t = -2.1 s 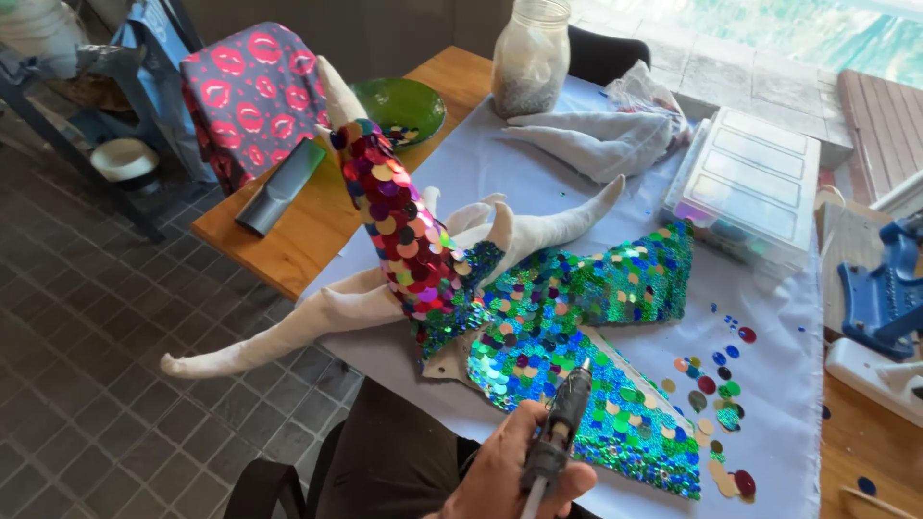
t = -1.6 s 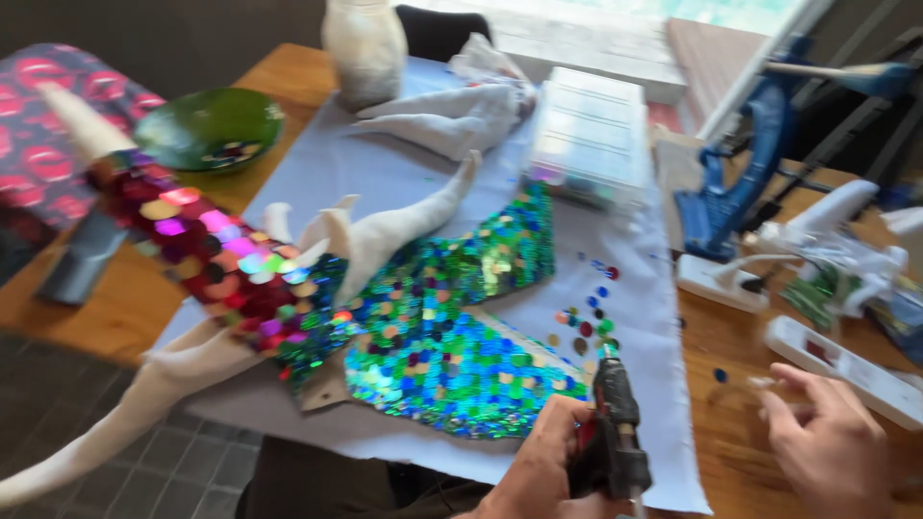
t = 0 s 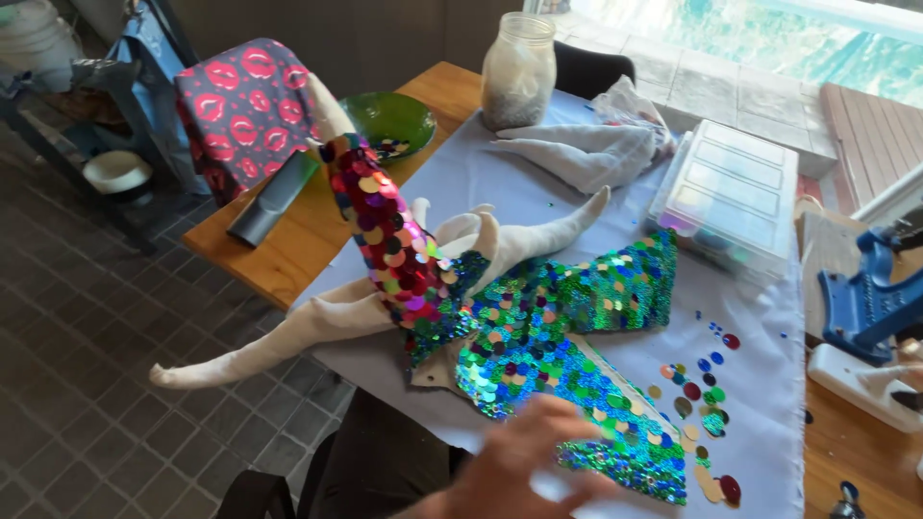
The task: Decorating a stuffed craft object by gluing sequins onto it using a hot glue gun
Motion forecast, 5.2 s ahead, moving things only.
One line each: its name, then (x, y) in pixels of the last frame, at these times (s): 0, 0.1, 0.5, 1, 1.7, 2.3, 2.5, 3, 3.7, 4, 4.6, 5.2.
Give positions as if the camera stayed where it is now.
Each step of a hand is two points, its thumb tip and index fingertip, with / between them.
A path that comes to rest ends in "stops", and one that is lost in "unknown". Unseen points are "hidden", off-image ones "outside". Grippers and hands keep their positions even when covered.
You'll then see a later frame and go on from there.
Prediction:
sequined stuffed headpiece with white horns: (447, 306) (447, 306) (430, 307) (433, 265) (462, 241) (468, 244) (467, 243) (465, 248) (453, 246) (461, 249) stops
left hand: (602, 478)/(599, 437) (494, 423)/(488, 402) (340, 327)/(306, 291) (352, 224)/(338, 197) (404, 213)/(372, 176) (417, 221)/(387, 193) (418, 221)/(390, 196) (418, 222)/(390, 198) (452, 204)/(329, 147) (488, 208)/(385, 118) (479, 202)/(393, 106) (489, 204)/(404, 108)

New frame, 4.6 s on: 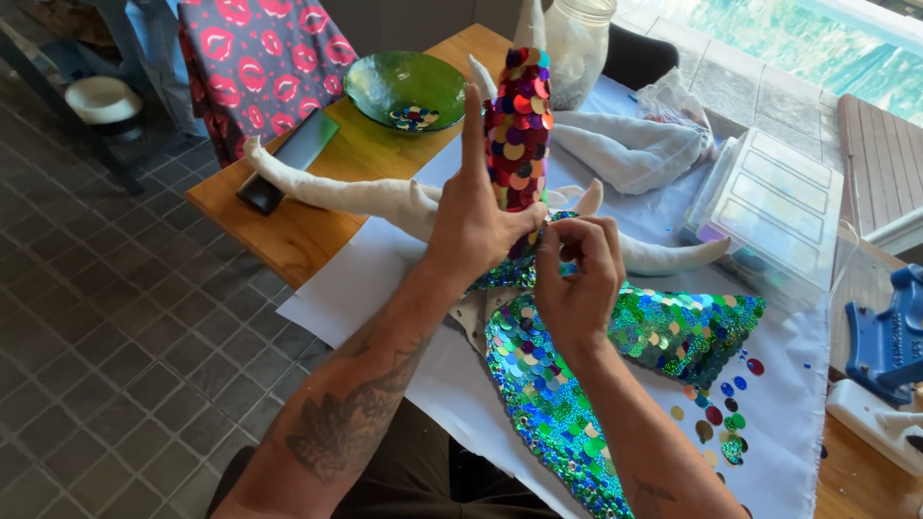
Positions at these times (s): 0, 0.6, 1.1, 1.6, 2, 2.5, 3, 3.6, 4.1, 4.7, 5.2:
sequined stuffed headpiece with white horns: (519, 259) (523, 261) (528, 260) (538, 271) (541, 273) (540, 276) (541, 279) (537, 281) (536, 283) (534, 248) (544, 271)
left hand: (543, 209)/(466, 89) (553, 213)/(479, 94) (554, 213)/(482, 95) (568, 234)/(490, 106) (555, 236)/(499, 105) (552, 245)/(501, 115) (551, 246)/(503, 117) (549, 237)/(505, 122) (550, 236)/(501, 120) (545, 223)/(492, 113) (560, 256)/(479, 111)
right hand: (552, 227)/(552, 233) (557, 239)/(551, 238) (562, 232)/(560, 234) (558, 229)/(556, 230) (561, 225)/(556, 236) (563, 233)/(556, 243) (565, 236)/(554, 246) (553, 230)/(563, 237) (558, 238)/(571, 247) (527, 266)/(524, 283) (634, 313)/(614, 313)

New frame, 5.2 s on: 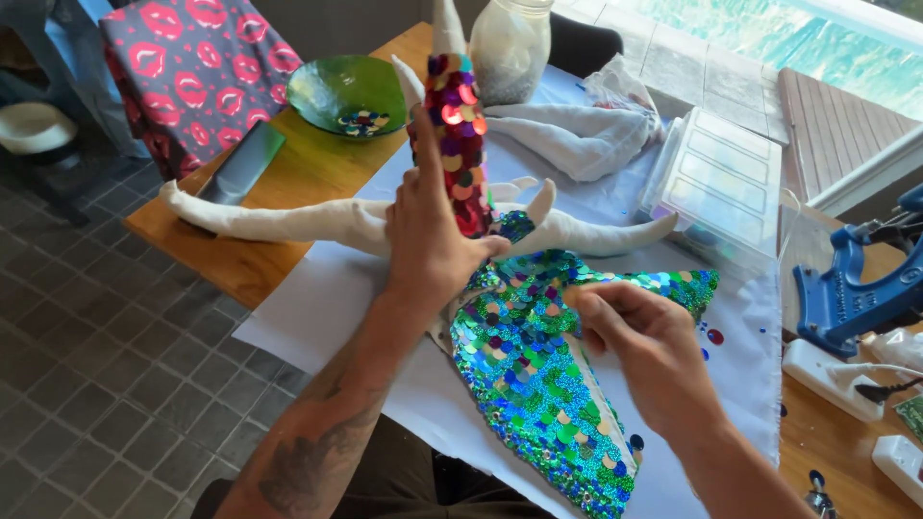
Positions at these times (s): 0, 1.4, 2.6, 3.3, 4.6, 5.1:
black hot glue gun: (819, 500) hidden outside outside (397, 422) (487, 303)
thin metal tweezers: hidden hidden hidden hidden (800, 392) (769, 348)
left hand: (512, 249)/(411, 110) (500, 218)/(399, 100) (524, 409)/(505, 378) outside/(736, 508) (394, 428)/(409, 427) (492, 331)/(487, 329)
right hand: (583, 298)/(566, 300) (498, 233)/(496, 225) outside outside (799, 380)/(794, 384) (776, 341)/(788, 346)

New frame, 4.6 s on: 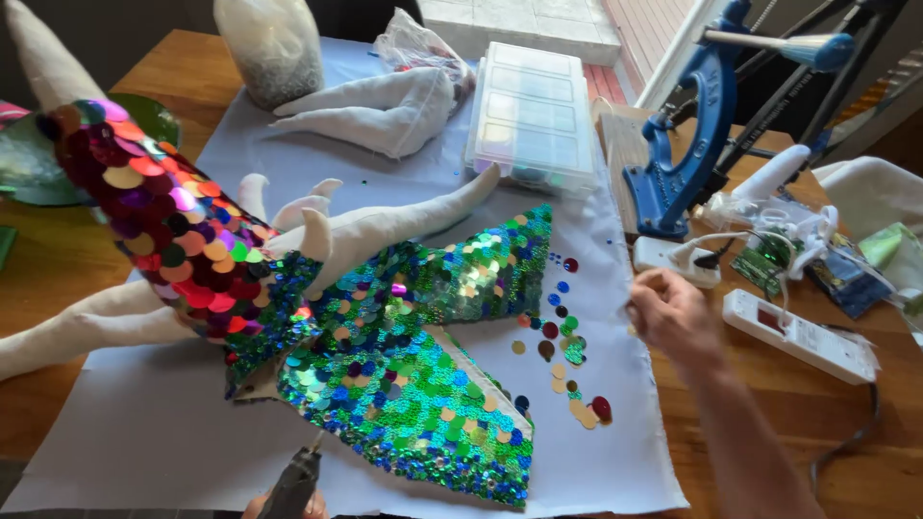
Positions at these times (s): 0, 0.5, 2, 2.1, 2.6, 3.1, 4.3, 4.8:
black hot glue gun: (294, 486) (220, 389) (245, 353) (243, 358) (213, 379) (208, 392) (177, 406) (168, 409)
thin metal tweezers: (637, 300) (614, 262) (609, 266) (616, 264) (604, 259) (596, 258) (306, 295) (302, 304)
left hand: (295, 493)/(319, 478) (243, 411)/(272, 393) (273, 364)/(279, 378) (269, 367)/(284, 372) (238, 383)/(264, 363) (230, 398)/(259, 373) (182, 430)/(209, 437) (173, 433)/(209, 434)
right hand: (634, 290)/(632, 294) (616, 255)/(627, 255) (615, 257)/(619, 256) (619, 257)/(626, 255) (604, 252)/(601, 256) (597, 250)/(594, 254) (310, 304)/(299, 288) (303, 320)/(289, 299)

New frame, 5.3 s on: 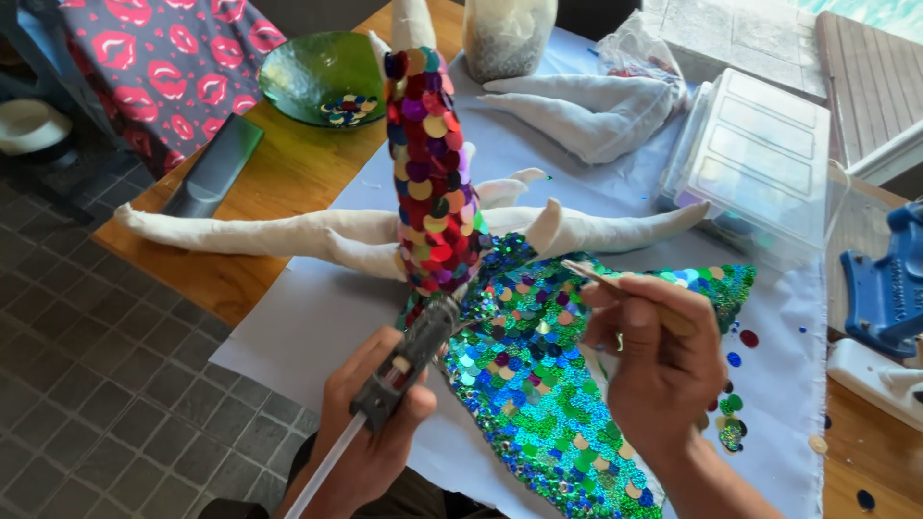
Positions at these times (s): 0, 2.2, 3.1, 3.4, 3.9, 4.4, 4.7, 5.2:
black hot glue gun: (408, 359) (414, 453) (397, 419) (393, 412) (391, 413) (381, 414) (379, 413) (452, 357)
thin metal tweezers: (623, 296) (559, 171) (582, 175) (562, 175) (560, 175) (561, 174) (577, 164) (677, 211)
tiny green sequin: (549, 177) (549, 177) (549, 177) (549, 177) (549, 177) (546, 181) (558, 170) (623, 204)
left hand: (426, 385)/(436, 376) (383, 459)/(419, 462) (412, 438)/(429, 418) (415, 424)/(428, 405) (409, 431)/(429, 401) (399, 426)/(422, 398) (397, 428)/(416, 400) (478, 400)/(448, 373)
right hand: (641, 306)/(629, 287) (565, 162)/(561, 159) (587, 166)/(583, 165) (571, 165)/(565, 164) (567, 166)/(559, 164) (573, 161)/(561, 163) (593, 150)/(579, 156) (702, 206)/(686, 199)

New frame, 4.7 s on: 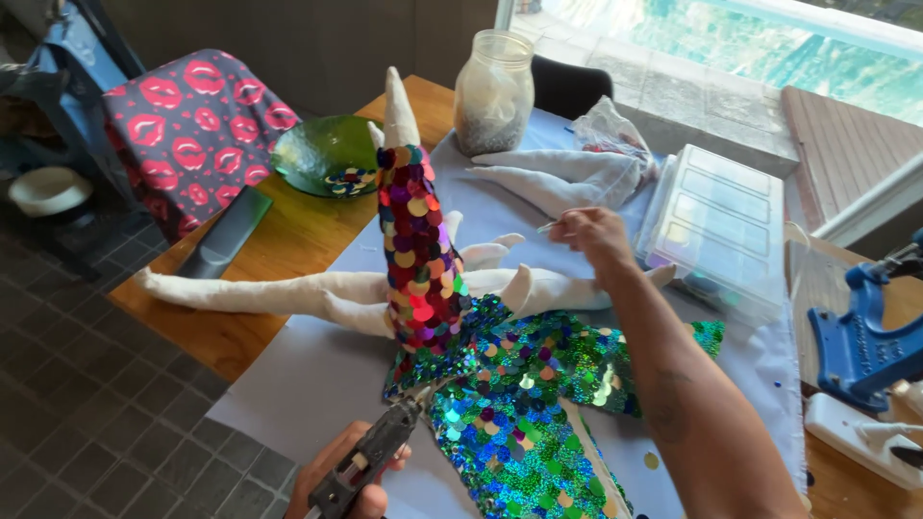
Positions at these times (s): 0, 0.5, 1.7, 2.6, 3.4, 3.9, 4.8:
black hot glue gun: (368, 458) (435, 401) (451, 373) (439, 382) (441, 384) (443, 384) (448, 373)
thin metal tweezers: (555, 225) (631, 269) (526, 323) (521, 318) (521, 324) (517, 331) (508, 325)
tiny green sequin: (539, 231) (586, 263) hidden hidden hidden hidden hidden
left hand: (384, 472)/(404, 446) (457, 440)/(433, 418) (483, 405)/(435, 393) (473, 416)/(433, 391) (473, 417)/(433, 391) (479, 417)/(435, 394) (483, 404)/(440, 383)
right hand: (569, 213)/(557, 218) (652, 265)/(637, 259) (530, 331)/(521, 314) (526, 329)/(517, 310) (520, 331)/(512, 315) (515, 339)/(507, 319) (510, 338)/(505, 317)

